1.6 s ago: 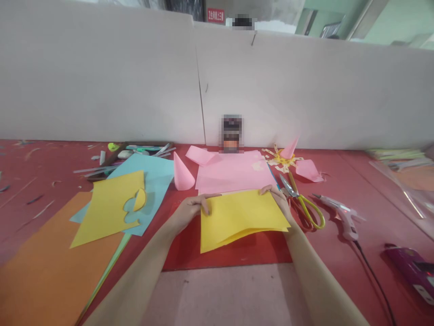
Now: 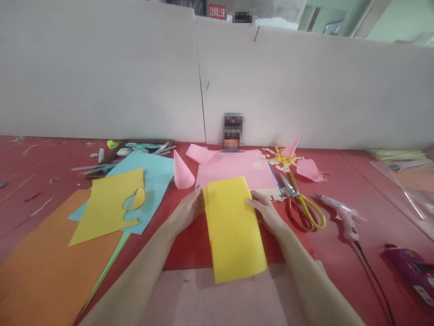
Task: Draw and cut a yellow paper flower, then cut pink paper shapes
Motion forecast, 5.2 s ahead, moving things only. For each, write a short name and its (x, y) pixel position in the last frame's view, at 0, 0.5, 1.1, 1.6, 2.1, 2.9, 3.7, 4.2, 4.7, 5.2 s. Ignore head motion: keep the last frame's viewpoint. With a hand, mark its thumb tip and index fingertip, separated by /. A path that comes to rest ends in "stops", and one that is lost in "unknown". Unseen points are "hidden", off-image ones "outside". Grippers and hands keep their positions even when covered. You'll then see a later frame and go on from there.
yellow paper sheet: (234, 228) (229, 250) (227, 251) (225, 249) (230, 246) (229, 237) (231, 243) (232, 246) stops
left hand: (204, 189)/(217, 188) (218, 205)/(217, 210) (218, 203)/(219, 204) (216, 200)/(210, 207) (218, 201)/(209, 207) (215, 199)/(216, 198) (219, 205)/(220, 201) (218, 204)/(216, 206) (216, 201)/(208, 209) (214, 198)/(208, 208)
right hand: (245, 202)/(244, 201) (247, 195)/(241, 198) (242, 198)/(246, 204) (242, 198)/(241, 204) (242, 198)/(250, 207) (259, 188)/(255, 189) (242, 202)/(238, 197) (248, 193)/(255, 204) stops

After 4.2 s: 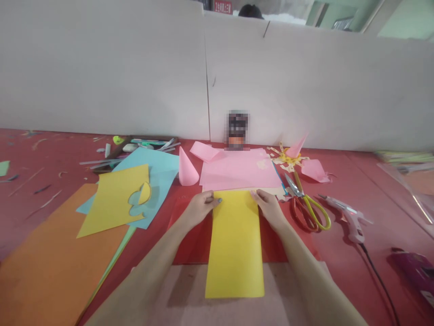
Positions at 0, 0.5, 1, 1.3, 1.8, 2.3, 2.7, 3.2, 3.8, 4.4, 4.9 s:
yellow paper sheet: (235, 244) (236, 241) (236, 245) (235, 245) (235, 246) (233, 246) (232, 246) (234, 245) (231, 237) (231, 228) (226, 216)
left hand: (223, 201)/(220, 203) (220, 198)/(212, 206) (218, 195)/(212, 205) (217, 194)/(211, 204) (218, 194)/(211, 205) (218, 193)/(211, 204) (217, 193)/(212, 203) (216, 192)/(210, 202) (212, 189)/(205, 200) (208, 186)/(205, 196) (200, 183)/(200, 191)
right hand: (252, 191)/(259, 203) (251, 193)/(260, 203) (250, 194)/(261, 203) (251, 194)/(261, 204) (252, 193)/(255, 203) (254, 191)/(253, 202) (251, 194)/(251, 203) (247, 196)/(244, 202) (244, 202)/(240, 205) (243, 205)/(242, 210) (242, 208)/(247, 214)

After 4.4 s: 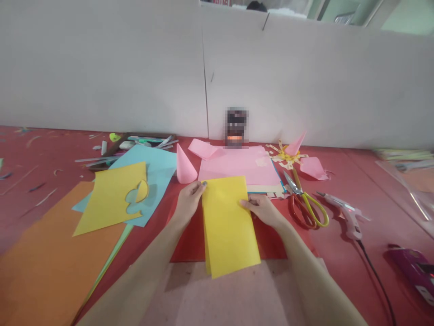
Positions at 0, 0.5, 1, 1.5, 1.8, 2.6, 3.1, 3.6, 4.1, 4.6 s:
yellow paper sheet: (229, 225) (224, 214) (227, 224) (227, 255) (227, 255) (229, 245) (228, 247) (231, 245) (231, 234) (230, 222)
left hand: (206, 184)/(203, 194) (198, 181)/(197, 189) (202, 183)/(202, 191) (219, 195)/(215, 204) (218, 195)/(213, 204) (215, 190)/(208, 200) (216, 192)/(207, 201) (214, 190)/(206, 200) (210, 187)/(202, 197) (203, 184)/(197, 195)
right hand: (241, 202)/(240, 208) (239, 206)/(245, 212) (252, 191)/(247, 204) (246, 197)/(245, 209) (248, 195)/(248, 210) (250, 192)/(254, 203) (250, 191)/(252, 206) (247, 193)/(247, 208) (244, 197)/(249, 212) (242, 201)/(247, 212)

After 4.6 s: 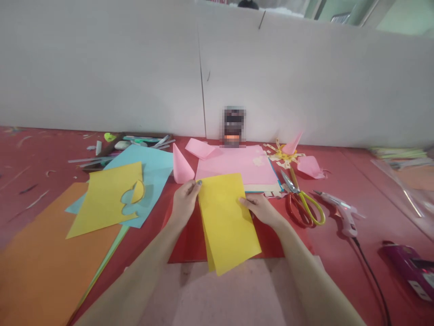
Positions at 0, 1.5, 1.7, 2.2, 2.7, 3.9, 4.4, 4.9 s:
yellow paper sheet: (228, 222) (219, 201) (219, 202) (216, 199) (216, 198) (229, 244) stops
left hand: (201, 183)/(194, 195) (185, 179)/(184, 191) (183, 179)/(183, 191) (180, 179)/(179, 192) (180, 179)/(177, 193) (216, 193)/(211, 202) (215, 193)/(214, 199) (214, 195)/(217, 194)
right hand: (239, 200)/(245, 212) (238, 201)/(239, 206) (239, 201)/(238, 205) (239, 199)/(240, 203) stops

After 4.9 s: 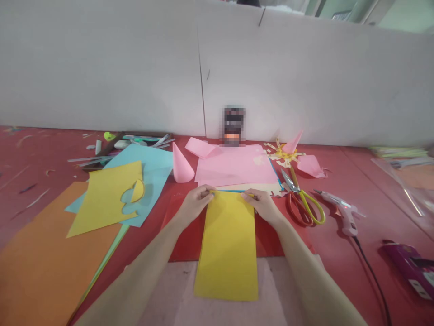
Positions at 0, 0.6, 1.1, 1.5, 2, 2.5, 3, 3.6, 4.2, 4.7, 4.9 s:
yellow paper sheet: (229, 244) (227, 244) (228, 243) (227, 243) (227, 243) (225, 237) (226, 238) (225, 218) (225, 207) (227, 209) (227, 203)
left hand: (214, 195)/(216, 194) (213, 189)/(213, 198) (215, 193)/(208, 201) (215, 193)/(207, 201) (215, 192)/(209, 201) (211, 190)/(205, 197) (213, 190)/(209, 198) (211, 188)/(205, 198) (212, 188)/(208, 196) (214, 192)/(210, 201) (217, 196)/(207, 206)
right hand: (242, 195)/(240, 200) (243, 195)/(240, 199) (244, 194)/(240, 197) (243, 194)/(240, 198) (246, 191)/(249, 203) (242, 193)/(248, 208) (242, 194)/(249, 208) (242, 196)/(247, 210) (241, 195)/(248, 209) (242, 193)/(248, 205) (244, 191)/(250, 204)

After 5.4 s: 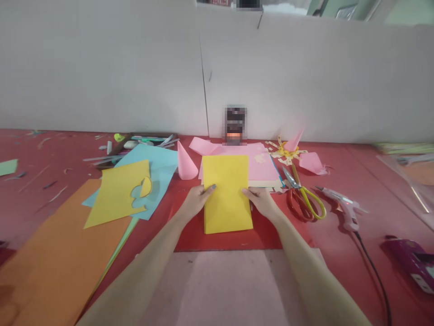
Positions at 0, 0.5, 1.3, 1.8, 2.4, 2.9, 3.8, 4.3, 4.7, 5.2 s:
yellow paper sheet: (227, 193) (226, 193) (231, 187) (231, 186) (232, 178) (229, 174) (235, 166) (245, 173) (240, 230) (234, 224)
left hand: (216, 188)/(209, 200) (216, 187)/(207, 199) (217, 188)/(206, 199) (218, 190)/(207, 200) (217, 188)/(206, 199) (214, 186)/(207, 198) (218, 188)/(220, 194) (214, 189)/(219, 192) (212, 191)/(221, 193) (221, 194)/(224, 194)
right hand: (243, 190)/(248, 202) (242, 190)/(249, 202) (247, 187)/(256, 198) (244, 190)/(246, 199) (249, 187)/(256, 198) (248, 189)/(244, 196) (252, 185)/(247, 191) (249, 190)/(244, 191) (258, 185)/(253, 185) (252, 187)/(251, 194)

